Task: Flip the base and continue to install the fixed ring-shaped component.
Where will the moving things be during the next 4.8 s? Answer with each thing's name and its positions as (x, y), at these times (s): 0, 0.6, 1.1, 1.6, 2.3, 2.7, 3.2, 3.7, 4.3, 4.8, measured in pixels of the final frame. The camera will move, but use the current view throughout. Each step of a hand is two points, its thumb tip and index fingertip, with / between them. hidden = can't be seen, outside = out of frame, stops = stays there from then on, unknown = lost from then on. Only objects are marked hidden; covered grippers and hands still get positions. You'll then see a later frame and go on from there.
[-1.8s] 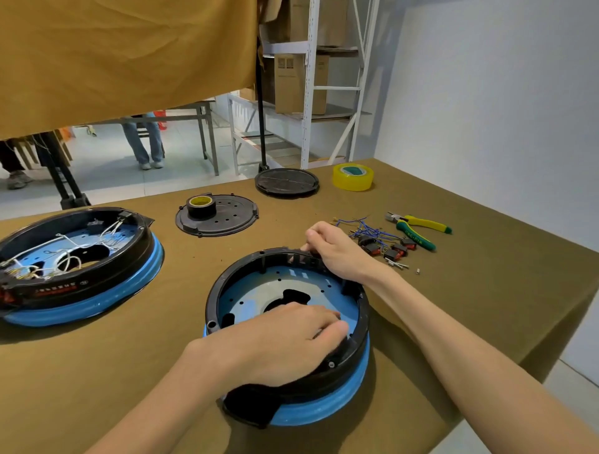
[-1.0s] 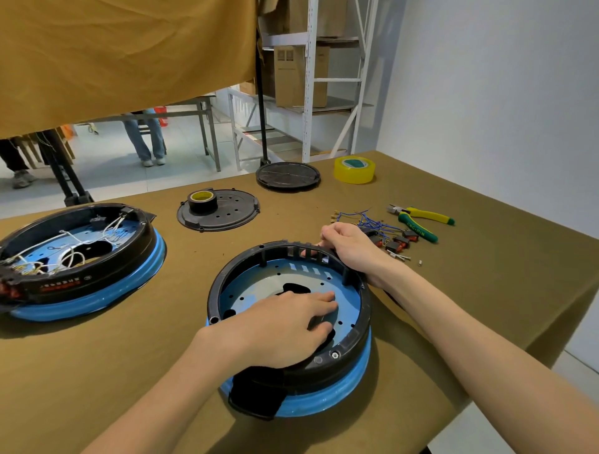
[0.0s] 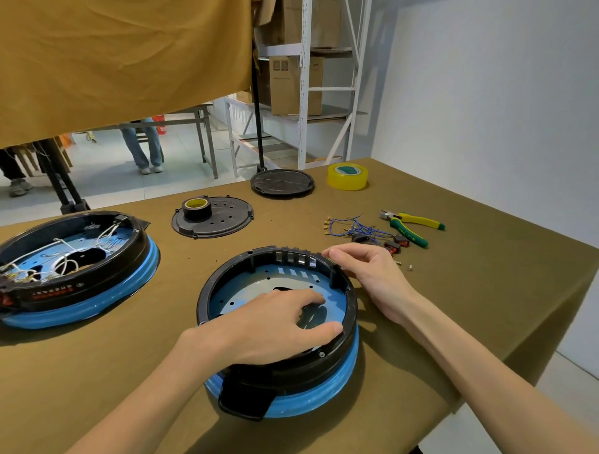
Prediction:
blue round base with black ring: (278, 328) (278, 327) (278, 328) (272, 326) (270, 285) (270, 283) (266, 267) (287, 266) (286, 292) (289, 285)
left hand: (341, 320)/(328, 294) (340, 322)/(329, 295) (341, 321)/(329, 294) (331, 339)/(338, 291) (328, 308)/(323, 261) (316, 303)/(323, 270) (299, 306)/(296, 242) (234, 221)/(244, 216) (232, 272)/(232, 277) (235, 271)/(231, 273)
right hand: (331, 251)/(322, 252) (333, 261)/(326, 261) (335, 267)/(324, 262) (328, 275)/(325, 246) (320, 280)/(335, 280) (324, 275)/(327, 272) (333, 246)/(322, 254) (340, 235)/(337, 230) (376, 247)/(368, 251) (392, 260)/(391, 259)

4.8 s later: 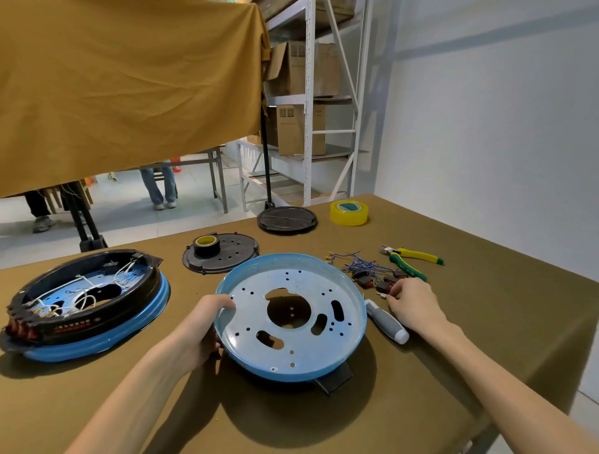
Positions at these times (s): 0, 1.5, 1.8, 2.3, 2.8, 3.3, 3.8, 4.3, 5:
blue round base with black ring: (290, 320) (316, 326) stops
small silver screw: (383, 295) (266, 289) (254, 295) (252, 297) (248, 302) (251, 302) hidden hidden hidden
left hand: (239, 306)/(236, 308) (245, 281)/(260, 329) (246, 281)/(261, 330) (244, 280)/(261, 329) (245, 282)/(260, 331) (244, 283)/(259, 330) (245, 284)/(258, 331) (245, 284)/(255, 328) (246, 282)/(251, 326)
right hand: (391, 295)/(390, 294) (267, 274)/(261, 278) (256, 281)/(250, 285) (253, 282)/(247, 287) (250, 292)/(245, 294) (252, 294)/(251, 301) (251, 295)/(251, 301) (251, 298)/(250, 302) (254, 297)/(244, 297)

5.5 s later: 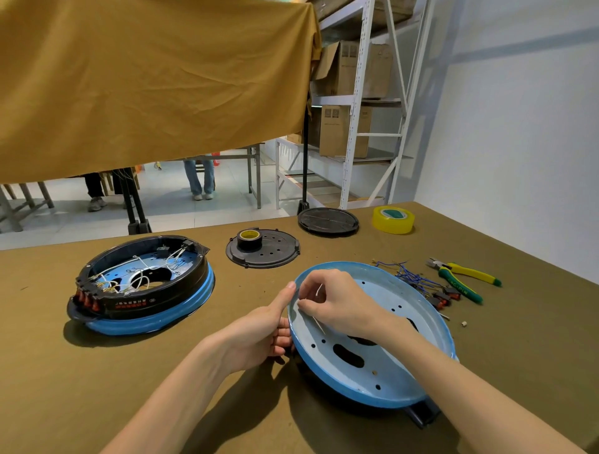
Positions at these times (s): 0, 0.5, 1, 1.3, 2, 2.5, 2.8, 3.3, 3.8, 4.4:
blue round base with black ring: (372, 337) (372, 338) (370, 339) (370, 338) (350, 325) (332, 311) (333, 312) (346, 323) stops
gray and white screwdriver: hidden hidden hidden hidden (444, 355) (424, 331) (460, 265) (358, 258) (317, 245) (319, 250)
small silver screw: hidden hidden hidden hidden (297, 334) (347, 351) (350, 351) (277, 338) (283, 309) (284, 309)
left hand: (297, 282)/(299, 329) (297, 282)/(299, 327) (297, 283)/(302, 326) (296, 283)/(302, 327) (284, 279)/(281, 324) (267, 274)/(270, 314) (269, 277)/(270, 316) (282, 294)/(281, 332) stops
right hand: (296, 299)/(297, 296) (295, 301)/(298, 298) (295, 301)/(296, 298) (296, 297)/(301, 299) (401, 259)/(399, 262) (415, 327)/(440, 342) (449, 266)/(457, 273) (363, 213)/(358, 227) (320, 207)/(319, 215) (320, 211)/(320, 217)

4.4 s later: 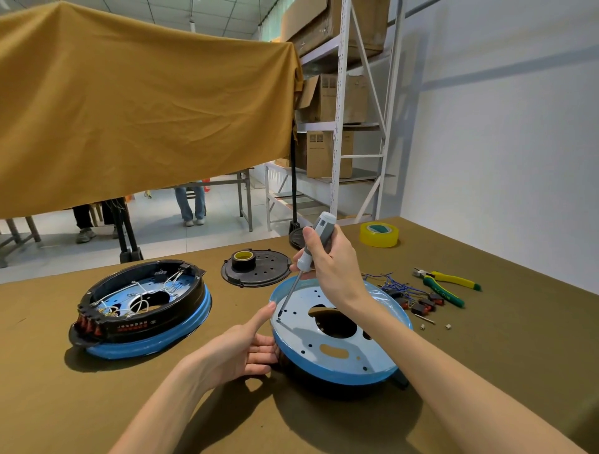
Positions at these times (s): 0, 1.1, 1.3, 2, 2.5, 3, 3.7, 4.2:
blue round base with black ring: (341, 333) (352, 342) (353, 349) stops
gray and white screwdriver: (307, 261) (293, 266) (299, 284) (306, 291) (308, 288) stops
left hand: (277, 305)/(279, 345) (278, 310)/(279, 369) (285, 328)/(285, 379) (289, 334)/(286, 384) (290, 330)/(286, 382) stops
right hand: (307, 228)/(307, 233) (290, 241)/(277, 227) (277, 254)/(294, 250) (288, 268)/(288, 243) (278, 252)/(291, 239) (281, 261)/(283, 236) (278, 266)/(284, 235) (275, 255)/(289, 236)

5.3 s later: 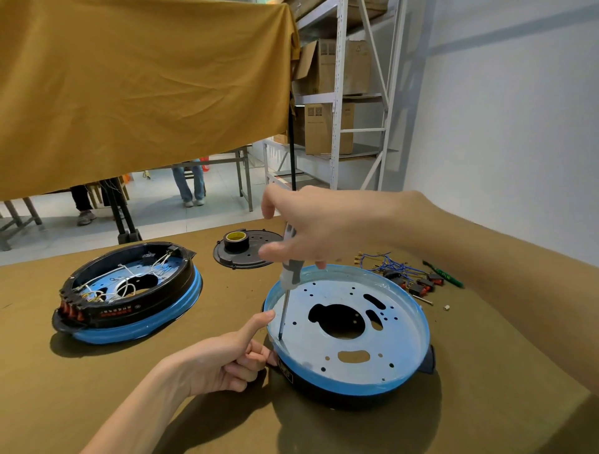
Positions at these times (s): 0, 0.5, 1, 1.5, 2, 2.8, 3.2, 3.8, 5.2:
blue round base with black ring: (347, 333) (347, 334) (348, 334) (348, 334) (348, 335) (352, 339) (354, 342) (357, 348) (299, 283)
gray and white screwdriver: (290, 271) (286, 274) (289, 273) (287, 274) (284, 277) (281, 282) (280, 282) (276, 288) (454, 300)
left hand: (277, 313)/(275, 366) (276, 314)/(276, 365) (277, 314)/(277, 366) (276, 314)/(276, 366) (276, 313)/(277, 365) (278, 314)/(275, 365) (280, 314)/(276, 366) (279, 316)/(267, 369) (257, 246)/(256, 251)
right hand: (263, 245)/(273, 219) (260, 250)/(272, 224) (266, 247)/(278, 219) (267, 255)/(271, 228) (282, 264)/(286, 238) (270, 265)/(280, 245) (270, 262)/(283, 244) (262, 263)/(279, 246) (405, 298)/(424, 294)

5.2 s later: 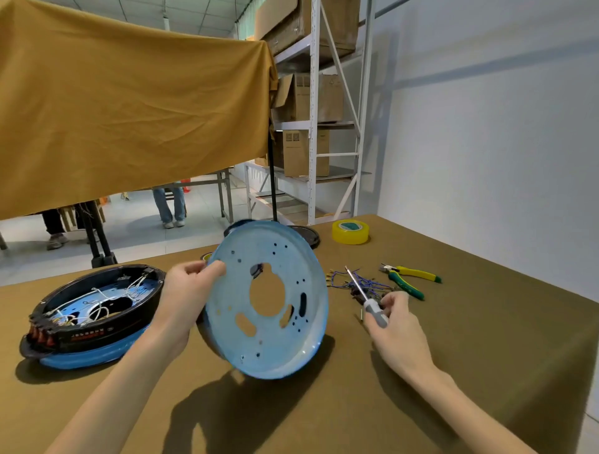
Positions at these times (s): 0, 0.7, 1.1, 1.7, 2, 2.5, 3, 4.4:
blue round base with black ring: (266, 300) (278, 321) (278, 328) (267, 341) (268, 339) (268, 338) (268, 339) (265, 367)
gray and white screwdriver: (371, 304) (368, 333) (374, 333) (374, 333) (374, 333) hidden hidden hidden
left hand: (227, 266)/(227, 271) (304, 389)/(303, 324) (311, 362)/(303, 340) (275, 322)/(267, 341) (311, 354)/(312, 331) (310, 346)/(309, 335) (309, 347)/(309, 336) (296, 337)/(301, 312)
right hand: (366, 311)/(383, 306) (387, 319)/(383, 306) (385, 318)/(380, 317) (330, 296)/(324, 293) (319, 309)/(312, 301) (317, 327)/(306, 325) (320, 327)/(306, 317) (308, 312)/(297, 316)

